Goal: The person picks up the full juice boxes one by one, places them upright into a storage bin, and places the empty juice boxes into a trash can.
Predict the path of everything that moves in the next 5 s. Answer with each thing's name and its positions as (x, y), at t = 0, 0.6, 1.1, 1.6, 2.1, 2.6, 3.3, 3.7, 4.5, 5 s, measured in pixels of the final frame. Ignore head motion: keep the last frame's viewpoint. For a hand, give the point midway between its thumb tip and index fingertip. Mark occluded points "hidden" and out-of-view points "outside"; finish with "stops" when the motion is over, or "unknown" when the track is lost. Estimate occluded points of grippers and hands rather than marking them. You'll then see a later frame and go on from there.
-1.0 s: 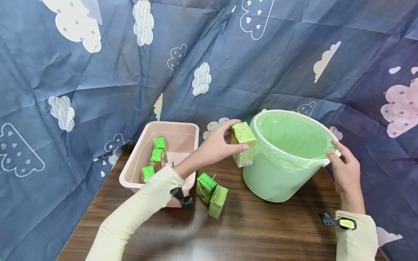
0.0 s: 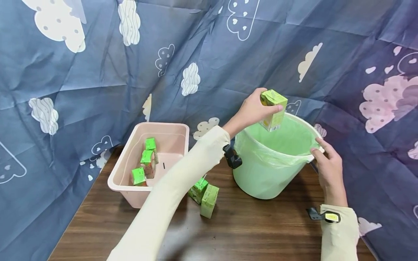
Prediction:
yellow-green juice box: (209, 201) (209, 201) (209, 201) (209, 201) (209, 201) (207, 199) (210, 197) (218, 193) (247, 139) (269, 116)
left hand: (280, 98) (272, 104) (257, 127) (231, 157) (213, 189) (215, 198) (217, 197) (224, 192) (250, 136) (275, 112)

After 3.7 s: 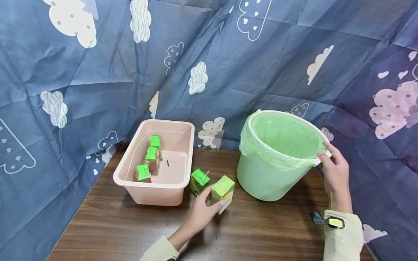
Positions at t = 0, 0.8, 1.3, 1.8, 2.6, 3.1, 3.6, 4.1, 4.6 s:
yellow-green juice box: (223, 194) (256, 141) (278, 118) (283, 109) hidden hidden hidden hidden hidden
left hand: (229, 192) (258, 137) (284, 114) (291, 104) (266, 127) (241, 162) (219, 175) (206, 180) (206, 180)

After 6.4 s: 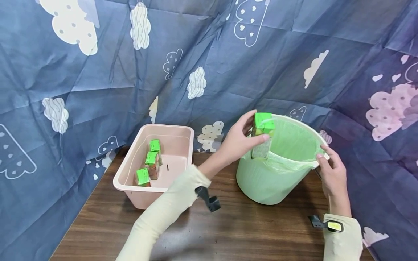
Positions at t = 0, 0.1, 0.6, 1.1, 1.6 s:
bright green juice box with straw: (263, 136) (270, 129) (290, 112) (275, 142) hidden
left hand: (269, 123) (277, 116) (296, 99) (299, 98) (291, 108)

